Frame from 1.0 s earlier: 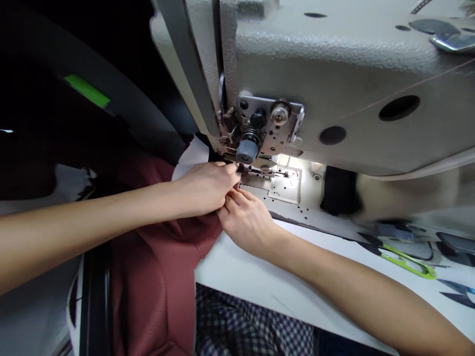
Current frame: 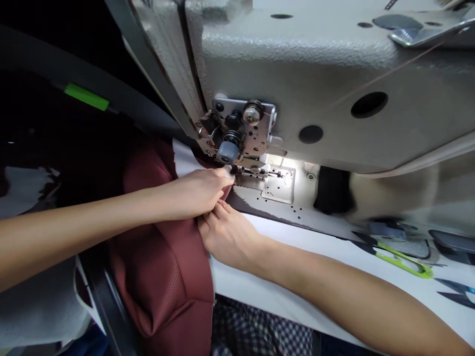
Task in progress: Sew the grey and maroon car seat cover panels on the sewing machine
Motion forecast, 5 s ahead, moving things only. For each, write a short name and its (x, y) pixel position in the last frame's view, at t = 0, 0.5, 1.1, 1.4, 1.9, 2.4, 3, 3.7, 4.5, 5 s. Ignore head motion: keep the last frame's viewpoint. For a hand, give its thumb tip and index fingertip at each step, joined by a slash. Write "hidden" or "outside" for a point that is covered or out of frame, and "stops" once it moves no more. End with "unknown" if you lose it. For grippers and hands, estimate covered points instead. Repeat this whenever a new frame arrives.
grey and maroon seat cover: (126, 188) (127, 187) (112, 181) (118, 177) (111, 173) (117, 165) (116, 157) (111, 159) (102, 157) (107, 160)
left hand: (222, 191)/(224, 197) (218, 190)/(220, 197) (221, 179)/(227, 184) (219, 179)/(225, 180) (220, 174)/(227, 175) (224, 174)/(227, 175) (218, 175)/(222, 177) (220, 180)/(223, 186) (214, 172)/(226, 171) (219, 183)/(228, 187)
right hand: (203, 229)/(201, 217) (204, 231)/(205, 223) (219, 216)/(214, 204) (221, 206)/(217, 194) (220, 215)/(215, 201) (222, 207)/(216, 192) (216, 211)/(209, 196) (223, 216)/(218, 212) (233, 206)/(224, 202) (234, 202)/(226, 200)

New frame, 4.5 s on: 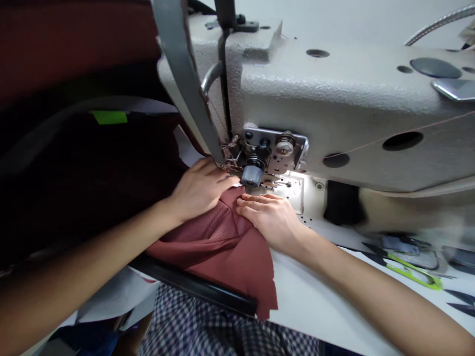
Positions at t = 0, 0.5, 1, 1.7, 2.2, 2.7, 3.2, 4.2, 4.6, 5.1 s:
grey and maroon seat cover: (119, 173) (123, 175) (118, 159) (113, 154) (107, 153) (113, 150) (126, 146) (126, 154) (122, 144) (121, 140)
left hand: (226, 183)/(237, 181) (231, 194)/(238, 197) (227, 191)/(235, 193) (231, 192)/(232, 197) (222, 179)/(234, 180) (224, 182)/(232, 186) (219, 211)/(238, 209) (233, 204)/(233, 205) (237, 194)/(237, 197) (228, 198)/(231, 201)
right hand: (245, 217)/(236, 213) (246, 213)/(237, 210) (247, 248)/(230, 225) (235, 234)/(225, 214) (218, 269)/(210, 232) (194, 272)/(201, 225) (202, 252)/(204, 230) (210, 239)/(206, 221) (226, 219)/(214, 213) (187, 282)/(195, 221)

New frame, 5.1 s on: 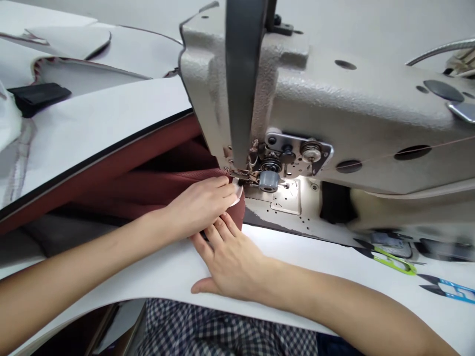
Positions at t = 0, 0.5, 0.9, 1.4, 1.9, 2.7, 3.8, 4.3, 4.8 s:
grey and maroon seat cover: (104, 138) (101, 138) (96, 131) (118, 117) (109, 119) (99, 125) (81, 120) (62, 99) outside
left hand: (227, 202)/(229, 204) (231, 203)/(233, 204) (226, 197)/(237, 199) (220, 195)/(225, 203) (229, 192)/(227, 203) (216, 198)/(235, 202) (218, 180)/(231, 186) unknown
right hand: (185, 296)/(191, 228) (182, 274)/(195, 216) (190, 267)/(199, 225) (168, 260)/(183, 211) (175, 247)/(186, 209) (237, 216)/(230, 211) (249, 203)/(237, 196) (249, 209)/(233, 204) (206, 227)/(198, 208)

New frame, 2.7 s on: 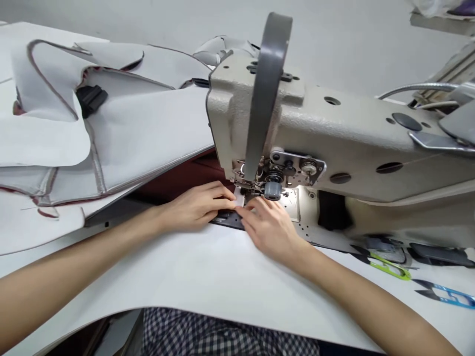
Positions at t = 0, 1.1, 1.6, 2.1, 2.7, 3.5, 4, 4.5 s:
grey and maroon seat cover: (122, 138) (105, 133) (90, 116) outside hidden outside hidden hidden
left hand: (222, 205)/(240, 209) (223, 188)/(235, 193) unknown
right hand: (242, 221)/(235, 217) (252, 209)/(240, 203) (253, 215)/(237, 211) (212, 232)/(205, 214) unknown

